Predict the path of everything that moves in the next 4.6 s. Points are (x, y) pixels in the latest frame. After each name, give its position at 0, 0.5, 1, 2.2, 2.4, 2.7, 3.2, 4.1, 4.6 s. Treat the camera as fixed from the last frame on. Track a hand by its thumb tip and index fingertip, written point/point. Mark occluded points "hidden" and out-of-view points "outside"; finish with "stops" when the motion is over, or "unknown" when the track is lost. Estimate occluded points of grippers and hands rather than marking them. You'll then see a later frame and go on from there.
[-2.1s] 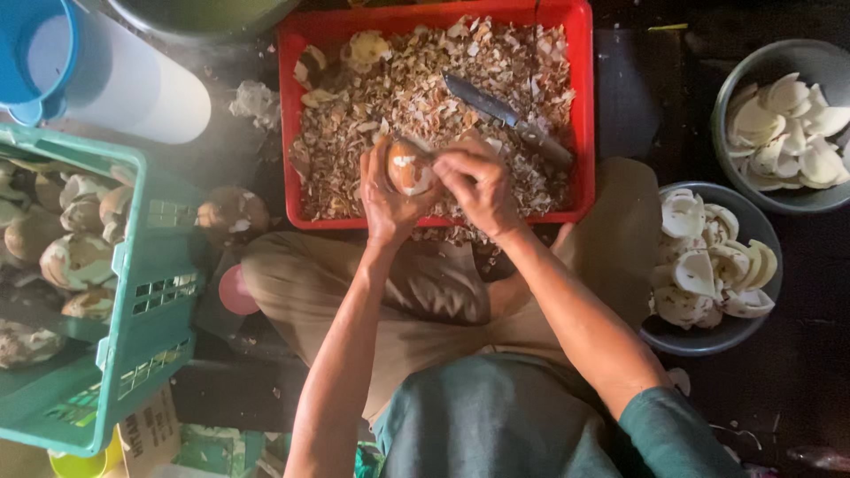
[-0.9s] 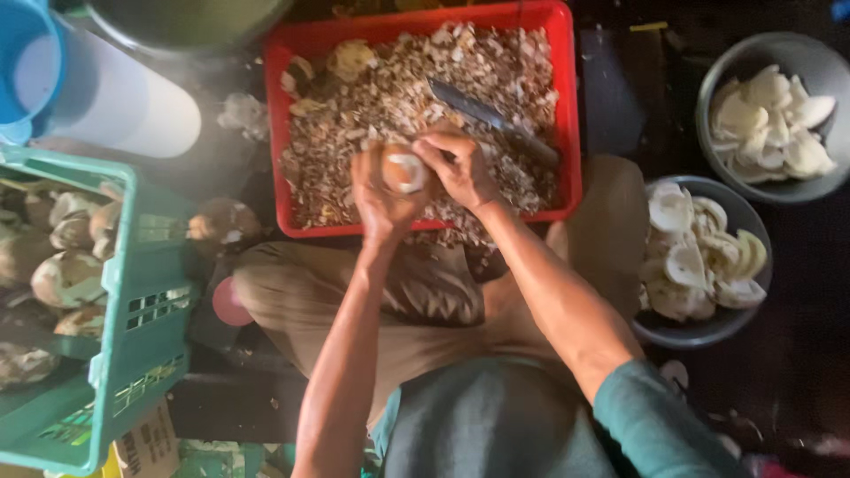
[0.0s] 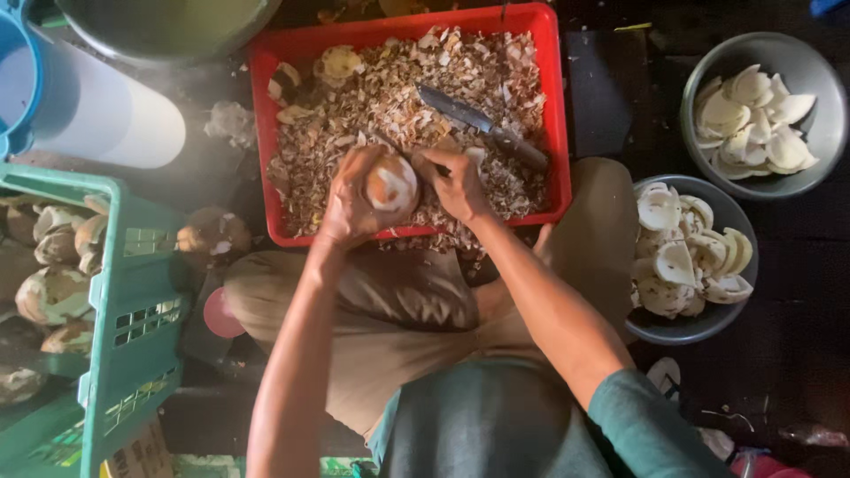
round brown and white coconut: (390, 186) (380, 175) (389, 174) (384, 172) (373, 165) (389, 185) (395, 180) (390, 172) (384, 155)
narrow dark peeling knife: (402, 151) hidden hidden (377, 148) (366, 160) (387, 143) (393, 143) (379, 166) (372, 154)
left hand: (410, 203)/(381, 147) (410, 182)/(377, 151) (411, 186)/(375, 148) (411, 166)/(374, 142) (412, 172)/(386, 155) (412, 194)/(373, 144) (416, 204)/(376, 146) (418, 180)/(369, 132) (410, 165)/(365, 145)
right hand: (414, 164)/(412, 153) (397, 154)/(401, 162) (369, 159)/(374, 156) (389, 158)/(389, 148) (391, 171)/(388, 155) (399, 154)/(399, 151) (398, 155)/(396, 158) (397, 170)/(392, 155) (400, 176)/(398, 167)

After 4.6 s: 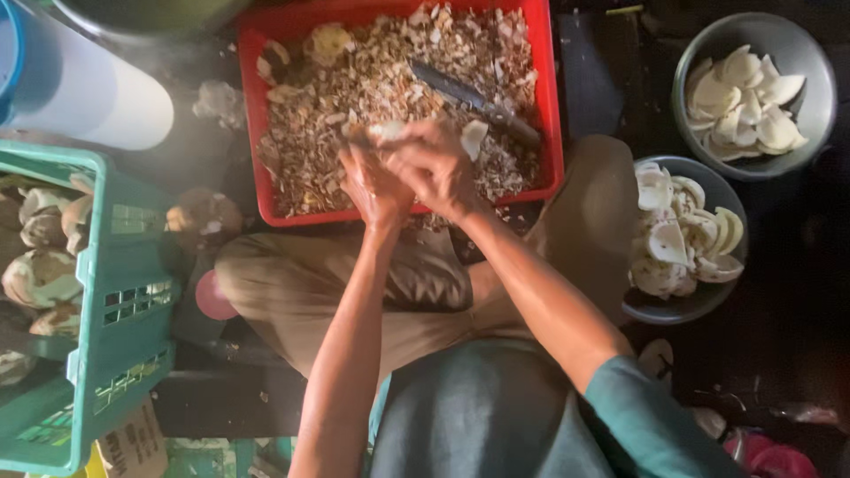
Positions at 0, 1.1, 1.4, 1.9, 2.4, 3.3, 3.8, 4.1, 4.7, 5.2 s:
round brown and white coconut: (385, 149) (392, 174) (398, 177) (397, 177) (390, 165) (389, 177) (391, 181) (390, 187) (387, 174) (388, 168)
narrow dark peeling knife: (373, 147) (372, 143) (397, 141) (422, 133) (385, 138) (392, 132) (390, 138) (418, 138) (421, 151) (438, 170)
left hand: (411, 159)/(366, 139) (420, 188)/(389, 150) (418, 193)/(382, 144) (416, 213)/(366, 127) (418, 180)/(374, 144) (415, 186)/(371, 135) (422, 186)/(375, 139) (406, 190)/(382, 140) (408, 204)/(369, 139) (415, 190)/(363, 136)
right hand: (401, 170)/(399, 161) (394, 152)/(394, 153) (401, 148)/(399, 144) (432, 140)/(439, 151) (386, 152)/(383, 152) (394, 145)/(390, 139) (394, 147)/(392, 141) (428, 149)/(425, 152) (438, 174)/(428, 155) (492, 132)/(504, 116)

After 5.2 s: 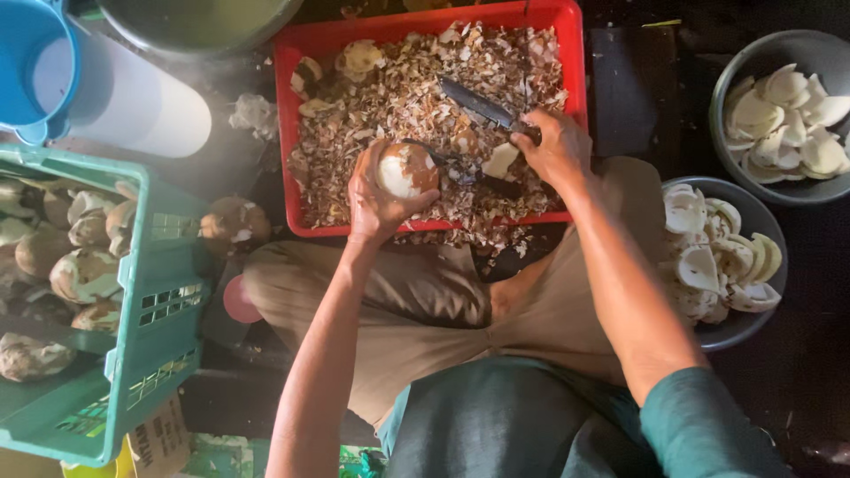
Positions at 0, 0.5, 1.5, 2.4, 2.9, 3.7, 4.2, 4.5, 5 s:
narrow dark peeling knife: (458, 169) (458, 169) (458, 169) (458, 169) (455, 162) (430, 157) (431, 150) (403, 149) (411, 148)
large wooden-handled knife: (506, 118) (433, 175) hidden (492, 102) (504, 114) stops
left hand: (434, 194)/(385, 140) (435, 191)/(389, 140) (433, 190)/(394, 149) (442, 196)/(374, 133) (440, 212)/(389, 141) (442, 193)/(395, 148) (455, 205)/(393, 143) (443, 185)/(396, 145) (440, 183)/(395, 149)
right hand: (513, 137)/(526, 121) (455, 183)/(468, 180) (480, 132)/(490, 133) (506, 108)/(520, 106) (480, 189)/(479, 166) (451, 166)/(456, 156) (432, 155)/(431, 141) (412, 160)/(415, 150) (407, 144)/(410, 152)

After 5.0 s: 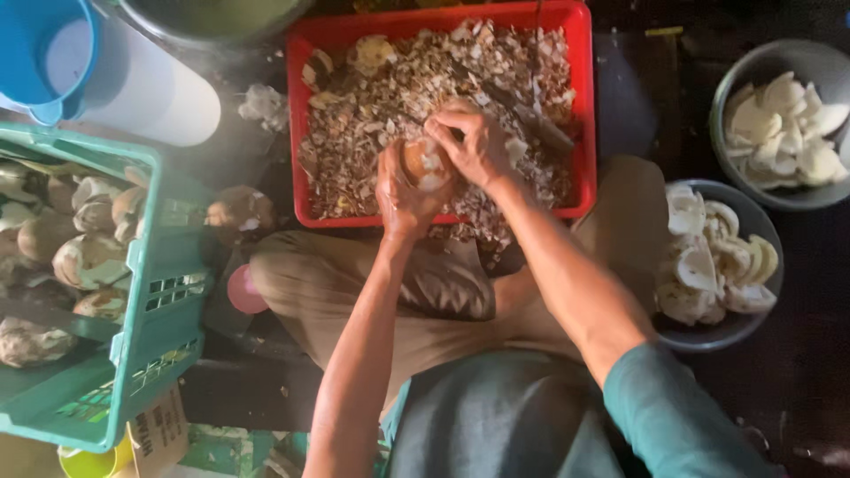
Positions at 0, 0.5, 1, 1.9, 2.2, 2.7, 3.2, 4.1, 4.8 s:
narrow dark peeling knife: (424, 137) (431, 136) (435, 136) (441, 136) (464, 125) (439, 134) (429, 137) (465, 133) (444, 136)
left hand: (447, 175)/(403, 141) (453, 181)/(398, 141) (450, 173)/(397, 145) (448, 180)/(397, 139) (446, 192)/(394, 124) (444, 168)/(397, 126) (445, 183)/(411, 143) (445, 176)/(409, 123) (449, 172)/(413, 130)
right hand: (417, 135)/(419, 143) (428, 148)/(424, 144) (428, 158)/(427, 148) (441, 145)/(437, 141) (468, 135)/(461, 139) (432, 150)/(431, 143) (420, 148)/(419, 145) (463, 142)/(457, 139) (429, 145)/(426, 145)

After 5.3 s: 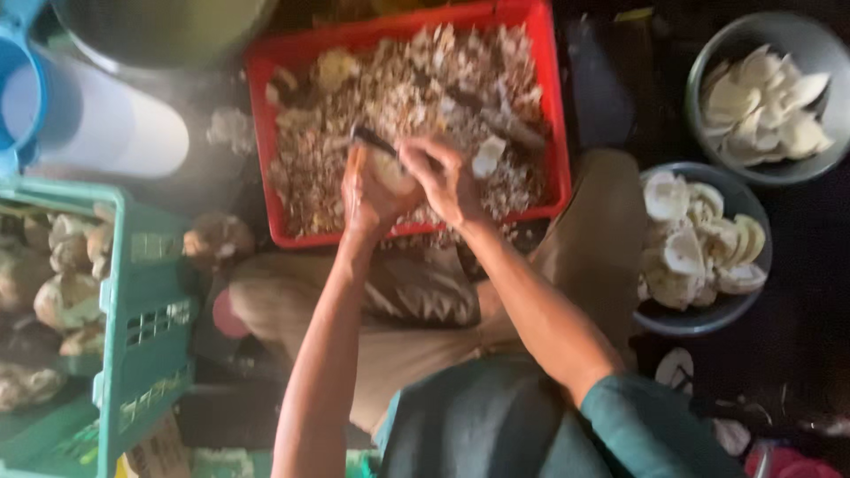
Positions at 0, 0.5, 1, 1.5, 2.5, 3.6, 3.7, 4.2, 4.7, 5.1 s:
narrow dark peeling knife: (392, 150) (451, 137) (458, 165) (372, 168) (376, 147) (392, 133) (379, 148) (444, 136) (363, 186) (375, 176)
left hand: (421, 172)/(384, 140) (418, 194)/(386, 135) (419, 197)/(382, 145) (415, 186)/(383, 154) (421, 189)/(389, 151) (419, 188)/(372, 145) (412, 184)/(371, 147) (426, 206)/(375, 132) (420, 181)/(403, 152) (423, 197)/(382, 145)
right hand: (411, 148)/(406, 151) (459, 147)/(456, 138) (463, 174)/(459, 166) (393, 165)/(390, 163) (393, 149)/(392, 144) (395, 148)/(393, 144) (398, 152)/(396, 149) (449, 146)/(443, 147) (384, 182)/(384, 177) (390, 157)/(390, 156)

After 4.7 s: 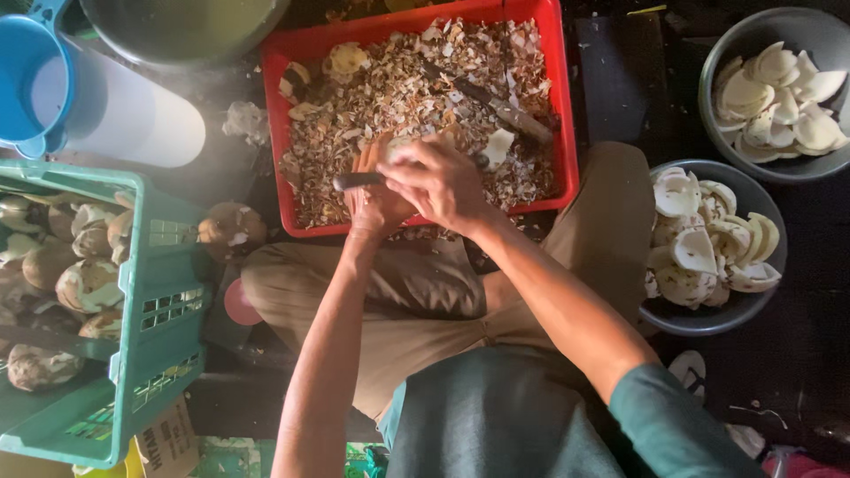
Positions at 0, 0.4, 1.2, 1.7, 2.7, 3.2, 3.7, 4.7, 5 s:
narrow dark peeling knife: (375, 178) (387, 169) (413, 151) (413, 119) (403, 134) (398, 134) (403, 141) (390, 142) (391, 149)
left hand: (430, 176)/(415, 147) (433, 192)/(395, 139) (432, 172)/(387, 138) (437, 172)/(367, 134) (434, 180)/(384, 134) (435, 174)/(397, 145) (437, 170)/(396, 147) (428, 168)/(389, 136) (427, 164)/(385, 133)
right hand: (395, 175)/(395, 170) (402, 150)/(402, 150) (423, 156)/(424, 157) (423, 130)/(423, 132) (410, 144)/(409, 144) (412, 148)/(407, 144) (414, 148)/(409, 144) (412, 159)/(408, 155) (415, 150)/(410, 149)

